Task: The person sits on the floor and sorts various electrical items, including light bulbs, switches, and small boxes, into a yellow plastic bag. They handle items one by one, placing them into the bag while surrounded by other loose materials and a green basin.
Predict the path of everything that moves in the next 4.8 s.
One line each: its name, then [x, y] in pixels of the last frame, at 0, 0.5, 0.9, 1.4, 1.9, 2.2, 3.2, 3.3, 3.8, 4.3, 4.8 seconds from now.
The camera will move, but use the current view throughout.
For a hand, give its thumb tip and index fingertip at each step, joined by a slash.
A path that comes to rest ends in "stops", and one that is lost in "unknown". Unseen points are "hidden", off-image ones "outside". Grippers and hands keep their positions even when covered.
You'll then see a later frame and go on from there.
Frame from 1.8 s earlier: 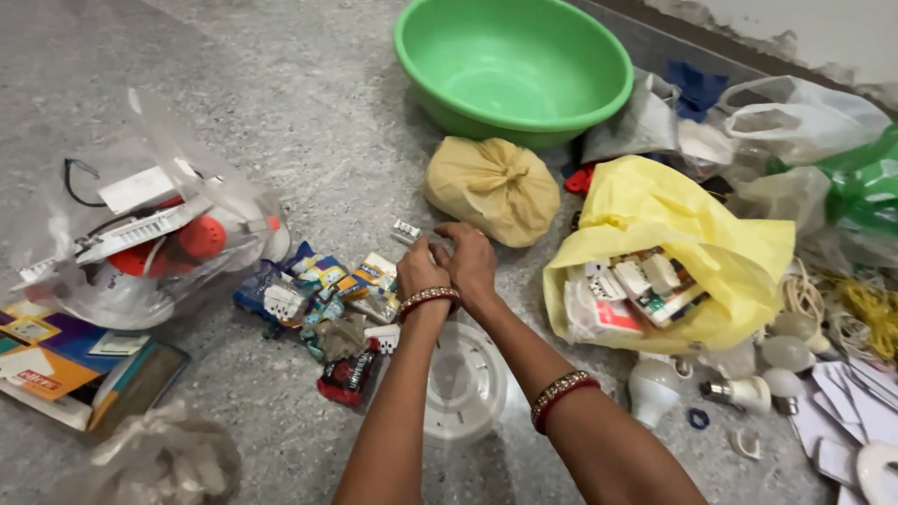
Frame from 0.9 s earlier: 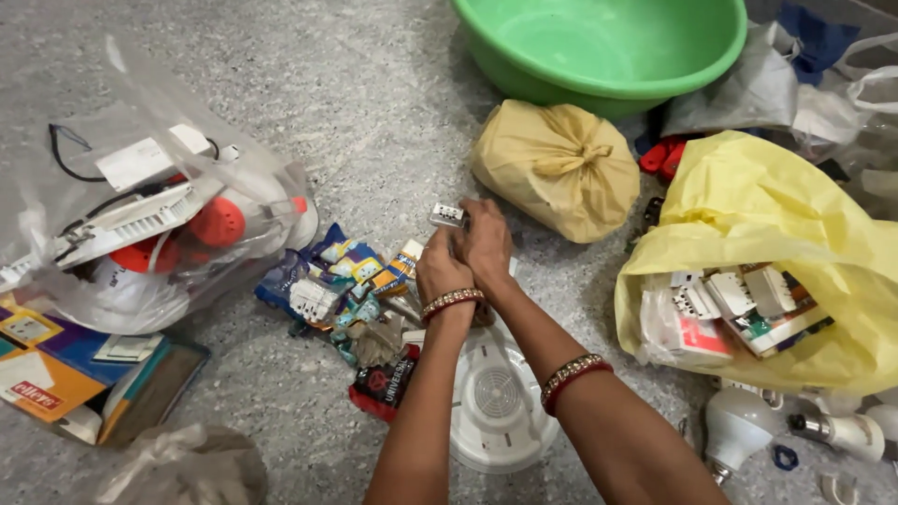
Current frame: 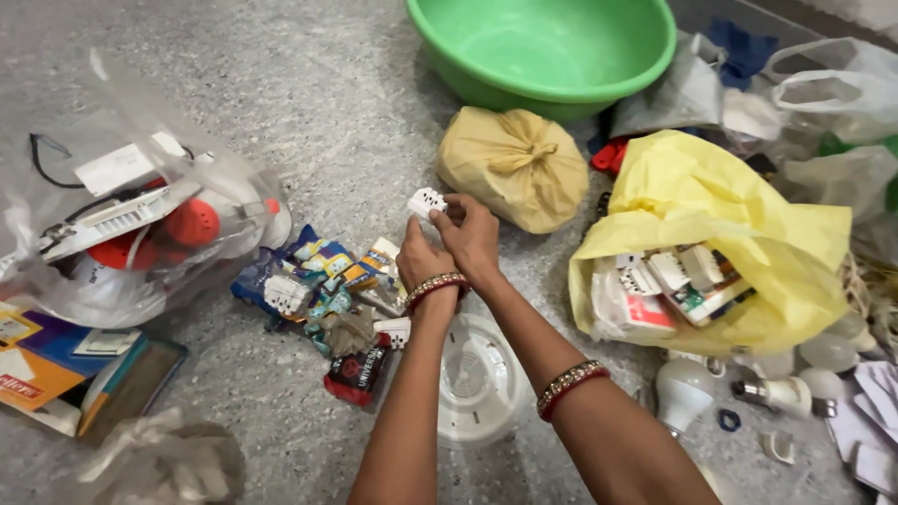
white modular switch: [427, 203] [463, 210] [509, 214] [575, 231] [669, 262] [715, 271] [732, 273] [730, 273] [734, 278] stops
left hand: [434, 229]/[416, 215] [468, 239]/[461, 212] [507, 246]/[498, 215] [560, 256]/[560, 223] [639, 293]/[644, 253] [674, 304]/[687, 263] [695, 303]/[710, 273] [696, 304]/[711, 271] [690, 306]/[706, 271] [647, 291]/[659, 256] [535, 288]/[537, 258]
right hand: [433, 212]/[446, 199] [485, 204]/[479, 198] [507, 235]/[518, 205] [570, 254]/[588, 239] [674, 285]/[691, 264] [720, 294]/[743, 278] [738, 297]/[758, 281] [737, 301]/[754, 280] [748, 298]/[756, 278] [691, 285]/[697, 272] [559, 282]/[559, 267]

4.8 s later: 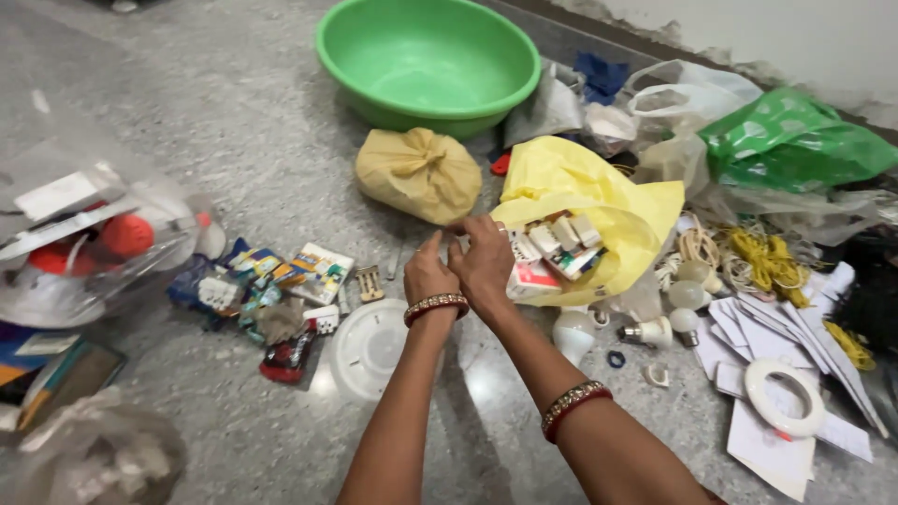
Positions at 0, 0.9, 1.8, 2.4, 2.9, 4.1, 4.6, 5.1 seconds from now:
cream-white modular switch: [323, 318] [325, 309] [330, 312] [341, 289] [397, 257] [538, 223] [534, 223] [530, 221]
left hand: [440, 254]/[438, 230] [346, 318]/[339, 311] [337, 335]/[339, 321] [352, 311]/[349, 294] [403, 277]/[402, 268] [540, 248]/[544, 234] [537, 249]/[534, 234] [525, 252]/[523, 229]
right hand: [452, 241]/[450, 230] [337, 309]/[336, 291] [336, 325]/[338, 306] [350, 299]/[350, 282] [405, 272]/[407, 250] [556, 231]/[554, 217] [557, 233]/[550, 219] [545, 230]/[538, 214]

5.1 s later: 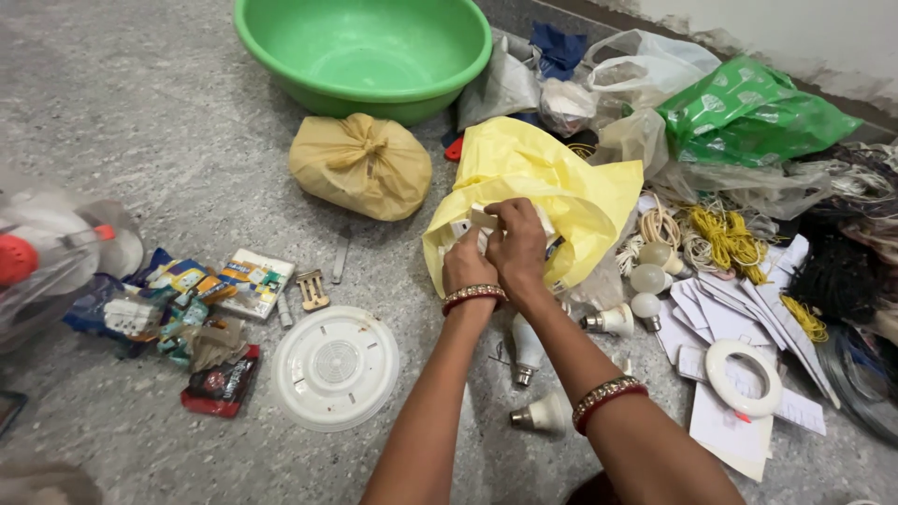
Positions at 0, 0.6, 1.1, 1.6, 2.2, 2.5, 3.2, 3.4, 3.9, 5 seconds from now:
flat white, blue and orange packaged switch plate: [254, 285] [254, 285] [254, 285] [249, 272] [250, 269] [251, 264] [267, 216] [283, 210] [305, 207] [423, 188]
left hand: [481, 249]/[478, 223] [379, 263]/[372, 247] [290, 293]/[284, 287] [266, 286]/[269, 297] [280, 291]/[266, 288] [277, 285]/[267, 281] [285, 245]/[272, 231] [290, 244]/[285, 236] [301, 230]/[297, 226] [399, 224]/[380, 201]
right hand: [499, 226]/[490, 208] [379, 254]/[372, 240] [285, 289]/[289, 265] [262, 285]/[280, 254] [279, 276]/[269, 249] [273, 271]/[275, 248] [275, 223]/[285, 203] [297, 199]/[298, 192] [344, 218]/[351, 200] [452, 214]/[451, 204]

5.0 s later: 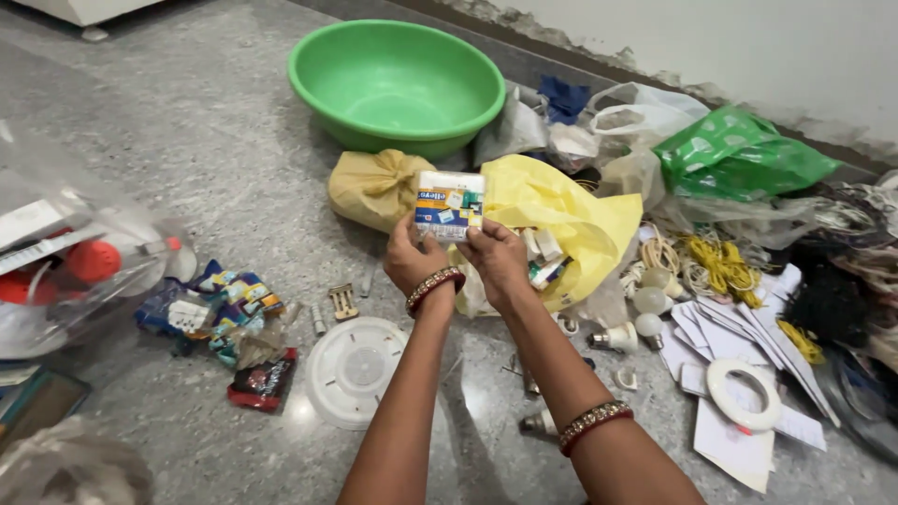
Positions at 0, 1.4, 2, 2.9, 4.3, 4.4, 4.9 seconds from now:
flat white, blue and orange packaged switch plate: [449, 206] [543, 253] [532, 225] [525, 218] stops
left hand: [429, 236]/[413, 216] [521, 278]/[513, 261] [512, 265]/[496, 246] [490, 261]/[481, 243] [277, 311]/[240, 302] [272, 312]/[238, 303] [273, 310]/[245, 289]
right hand: [473, 229]/[471, 222] [575, 262]/[570, 269] [539, 235]/[561, 231] [498, 240]/[505, 242] [287, 296]/[288, 286] [275, 303]/[279, 292] [267, 311]/[274, 291]

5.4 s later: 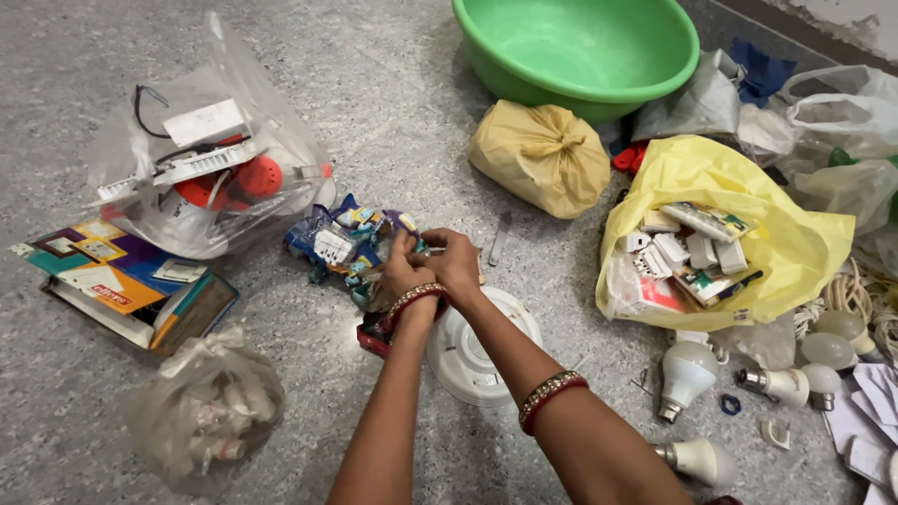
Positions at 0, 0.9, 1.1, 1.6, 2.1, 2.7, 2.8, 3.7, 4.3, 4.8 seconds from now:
small blue and orange plastic packet: [401, 224] [462, 196] [481, 194] [545, 192] [619, 211] [666, 242] [666, 242] [751, 250] [743, 246] [743, 247]
left hand: [419, 262]/[403, 229] [483, 207]/[469, 208] [494, 203]/[486, 208] [541, 211]/[534, 200] [609, 233]/[595, 220] [644, 279]/[634, 254] [646, 281]/[636, 253] [717, 281]/[728, 255] [732, 279]/[755, 253] [731, 286]/[764, 263]
right hand: [412, 258]/[424, 239] [487, 223]/[491, 209] [505, 230]/[508, 213] [602, 216]/[603, 202] [662, 240]/[658, 230] [709, 267]/[704, 260] [709, 267]/[704, 260] [761, 274]/[763, 276] [758, 282]/[753, 272] [756, 270]/[750, 272]

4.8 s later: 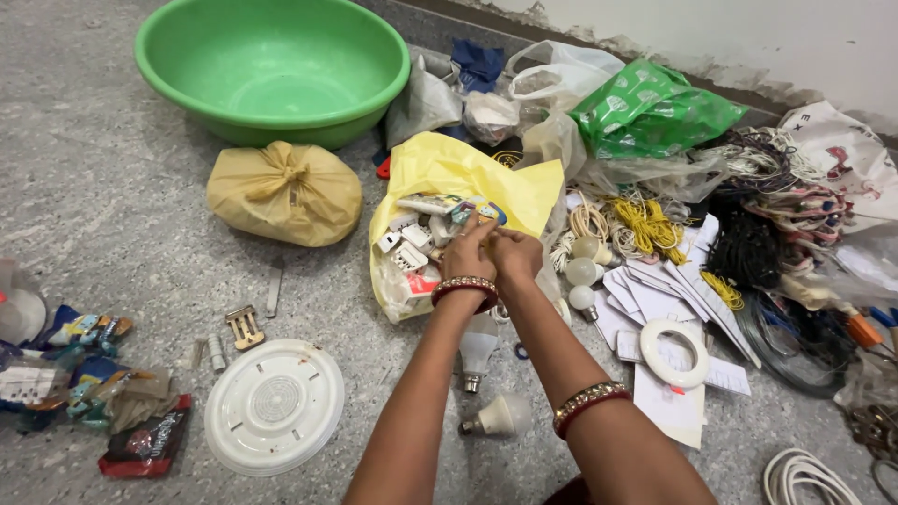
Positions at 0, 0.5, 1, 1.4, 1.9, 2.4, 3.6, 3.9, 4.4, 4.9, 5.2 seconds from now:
small blue and orange plastic packet: [478, 215] [493, 210] [491, 204] [490, 202] [482, 204] [488, 208] [456, 212] stops
left hand: [479, 252]/[495, 223] [478, 249]/[486, 229] [484, 240]/[491, 211] [484, 238]/[489, 202] [476, 244]/[486, 211] [484, 238]/[489, 217] [443, 257]/[431, 212] [428, 238]/[423, 202] [358, 242]/[353, 213] [243, 285]/[223, 257] [177, 316]/[147, 293]
right hand: [493, 231]/[492, 233] [519, 231]/[529, 216] [507, 209]/[503, 219] [522, 196]/[520, 198] [503, 196]/[507, 199] [518, 175]/[514, 173] [466, 220]/[515, 181] [457, 206]/[508, 160] [371, 229]/[373, 214] [247, 278]/[251, 262] [173, 306]/[181, 291]

